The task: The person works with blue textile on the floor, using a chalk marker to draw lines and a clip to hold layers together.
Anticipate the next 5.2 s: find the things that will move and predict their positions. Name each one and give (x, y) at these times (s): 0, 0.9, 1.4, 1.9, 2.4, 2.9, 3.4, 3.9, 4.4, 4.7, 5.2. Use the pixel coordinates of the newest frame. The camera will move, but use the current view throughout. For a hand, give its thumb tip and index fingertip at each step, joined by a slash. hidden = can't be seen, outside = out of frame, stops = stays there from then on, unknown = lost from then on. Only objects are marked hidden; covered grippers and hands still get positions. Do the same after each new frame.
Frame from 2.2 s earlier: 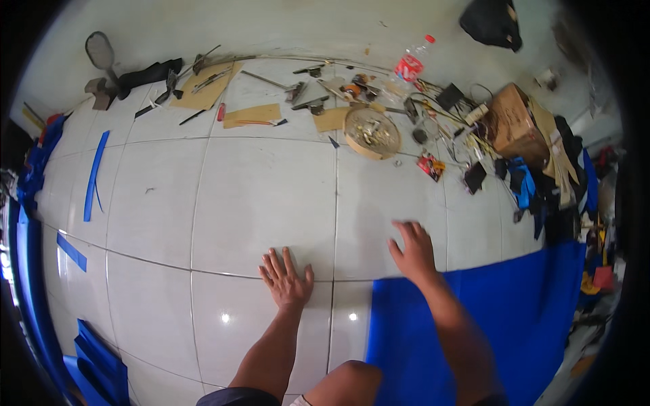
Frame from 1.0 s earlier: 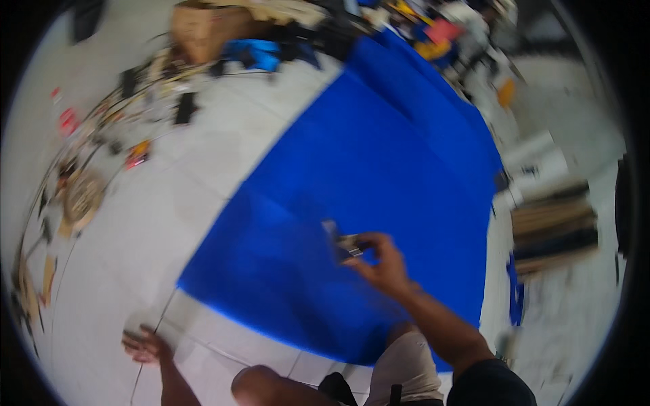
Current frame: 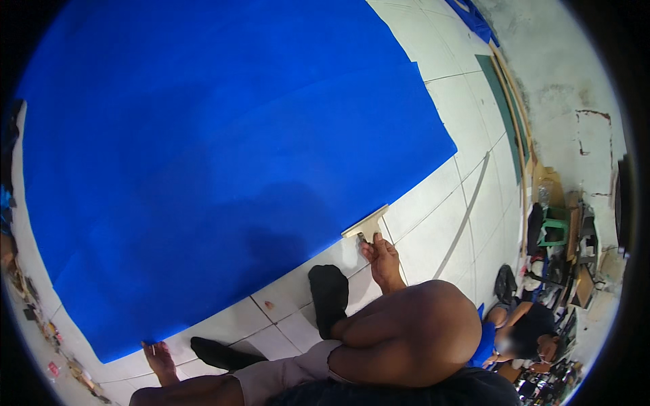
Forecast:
large metal bulldog clip: (367, 224) (380, 240) (399, 90) (254, 109) stops
large blue fabric sheet: (213, 147) (172, 141) (131, 145) (143, 115) (156, 87) (170, 57) (221, 69) (257, 63) (259, 69) (255, 72) (249, 67)
left hand: (142, 342)/(147, 339) (153, 365)/(153, 360) (59, 326)/(58, 325) (139, 263)/(111, 252) (103, 292)/(104, 300) (95, 302)/(99, 296) (90, 291)/(86, 294) (146, 173)/(145, 158) (151, 169)/(148, 162) (156, 169)/(152, 162) (158, 173)/(153, 167)
right hand: (379, 235)/(369, 238) (418, 202)/(416, 198) (429, 68)/(429, 68) (285, 169)/(289, 130) (343, 132)/(357, 140) (356, 144)/(356, 149) (423, 162)/(431, 165) (425, 160)/(431, 163) (428, 162)/(435, 168) (430, 169)/(435, 178) (430, 169)/(435, 174)

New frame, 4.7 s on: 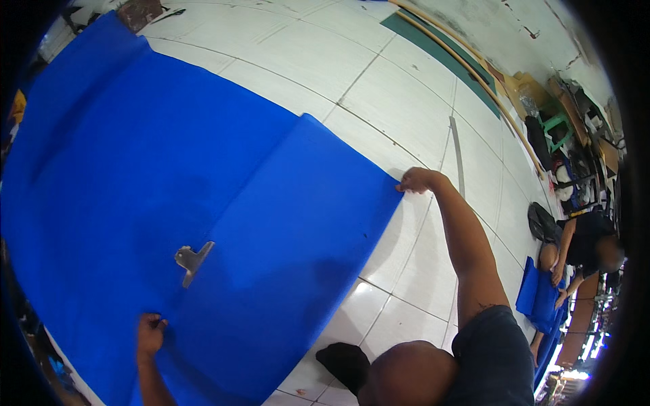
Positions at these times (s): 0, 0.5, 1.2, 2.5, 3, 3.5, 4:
large blue fabric sheet: (178, 218) (171, 218) (168, 212) (185, 222) (182, 223) (181, 222) (192, 230)
right hand: (396, 189)/(407, 191) (395, 190)/(404, 190) (287, 148)/(295, 126) (387, 209)/(394, 217) (390, 207)/(393, 210) (393, 200)/(392, 211) (320, 303)/(316, 274)

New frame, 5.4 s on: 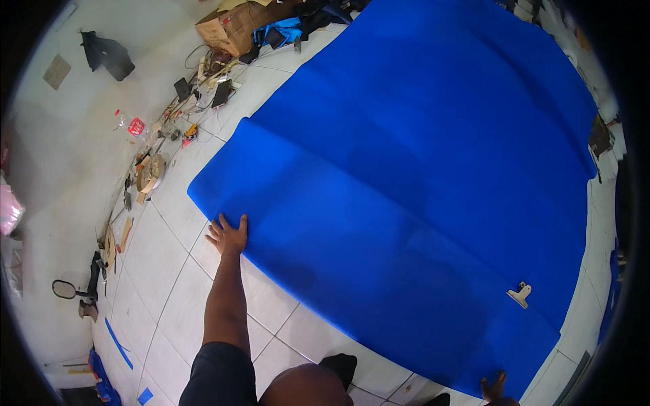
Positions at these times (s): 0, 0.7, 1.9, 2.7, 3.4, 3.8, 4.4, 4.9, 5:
large metal bulldog clip: (520, 295) (519, 292) outside (469, 395) outside (553, 323) stops
large blue fabric sheet: (427, 193) (508, 224) (490, 266) (500, 242) (524, 271) (526, 221) (519, 205) (527, 202) (500, 193)
left hand: (246, 217)/(221, 215) (379, 326)/(393, 284) (368, 314)/(392, 278) (272, 257)/(268, 256) (237, 233)/(210, 210) (391, 253)/(391, 218) (391, 246)/(387, 220) (300, 204)/(306, 207) (299, 243)/(305, 243)
right hand: (485, 382)/(499, 370) (522, 293)/(533, 283) outside (492, 399)/(482, 398) (540, 405)/(539, 403) (528, 343)/(546, 334) (507, 334)/(521, 325) (531, 351)/(529, 348) (523, 366)/(521, 362)

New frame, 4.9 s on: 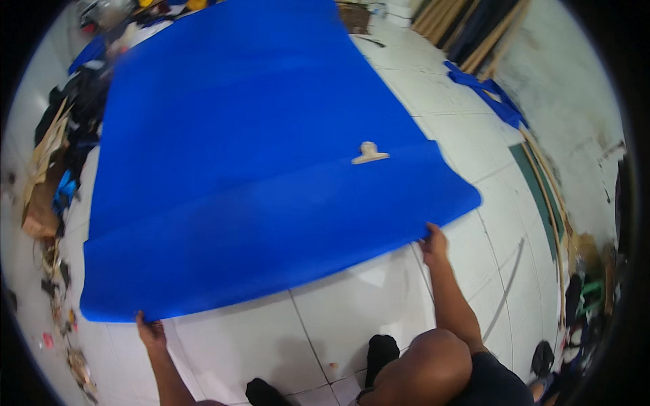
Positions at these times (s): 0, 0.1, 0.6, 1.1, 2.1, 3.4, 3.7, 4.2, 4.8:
large metal bulldog clip: (370, 154) (370, 154) (370, 154) (370, 154) (370, 154) (370, 154) (370, 154) (370, 154) (397, 201)
large blue fabric sheet: (259, 157) (235, 176) (219, 222) (193, 243) (205, 233) (369, 180) (369, 179) (377, 171) (313, 198)
left hand: (138, 313)/(144, 311) (161, 337)/(166, 333) (152, 377)/(156, 377) (134, 376)/(135, 380) (146, 381)/(150, 378) (285, 244)/(283, 233) (280, 242)/(277, 237) (293, 245)/(287, 235) (300, 249)/(293, 236)
right hand: (426, 226)/(423, 225) (438, 239)/(434, 238) (476, 238)/(483, 230) (369, 216)/(359, 197) (415, 241)/(419, 225) (486, 248)/(487, 251) (485, 249)/(488, 256) (458, 199)/(465, 189) (400, 194)/(404, 182)

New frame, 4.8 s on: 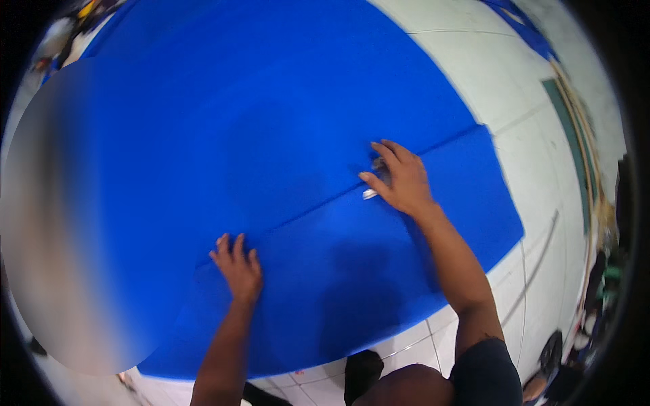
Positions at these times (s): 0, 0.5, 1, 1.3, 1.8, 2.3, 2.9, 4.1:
large metal bulldog clip: (377, 180) (399, 181) (438, 334) (423, 343) (413, 312) (421, 307) (494, 332) (280, 168)
large blue fabric sheet: (264, 183) (224, 231) (280, 241) (270, 249) (244, 255) (204, 209) (170, 293) (192, 180)
left hand: (254, 251)/(243, 237) (318, 321)/(296, 296) (322, 334)/(303, 298) (323, 339)/(304, 298) (304, 341)/(294, 305) (194, 366)/(208, 369) (142, 385)/(138, 381) (186, 315)/(168, 306)
right hand: (383, 166)/(391, 145) (397, 141)/(406, 147) (453, 320)/(449, 322) (435, 352)/(426, 349) (422, 327)/(414, 325) (457, 288)/(453, 293) (533, 284)/(529, 268) (366, 258)/(377, 230)

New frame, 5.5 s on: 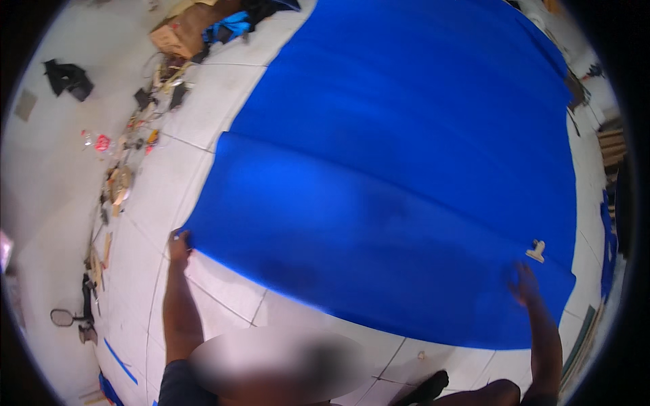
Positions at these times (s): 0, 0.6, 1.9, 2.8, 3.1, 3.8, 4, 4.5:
large metal bulldog clip: (536, 251) (536, 251) (536, 251) (536, 251) (536, 251) (519, 276) (539, 273) (451, 396)
large blue fabric sheet: (406, 178) (391, 178) (512, 223) (527, 228) (518, 231) (456, 212) (453, 212) (446, 211)
left hand: (184, 233)/(176, 229) (181, 238)/(179, 244) (238, 212)/(229, 195) (402, 240)/(403, 209) (408, 252)/(406, 214) (423, 265)/(412, 219) unknown
right hand: (507, 286)/(512, 265) (501, 245)/(502, 236) (517, 359)/(512, 361) (549, 300)/(555, 299) (547, 288)/(553, 291) (515, 256)/(515, 258) (544, 266)/(536, 266) (462, 392)/(451, 391)

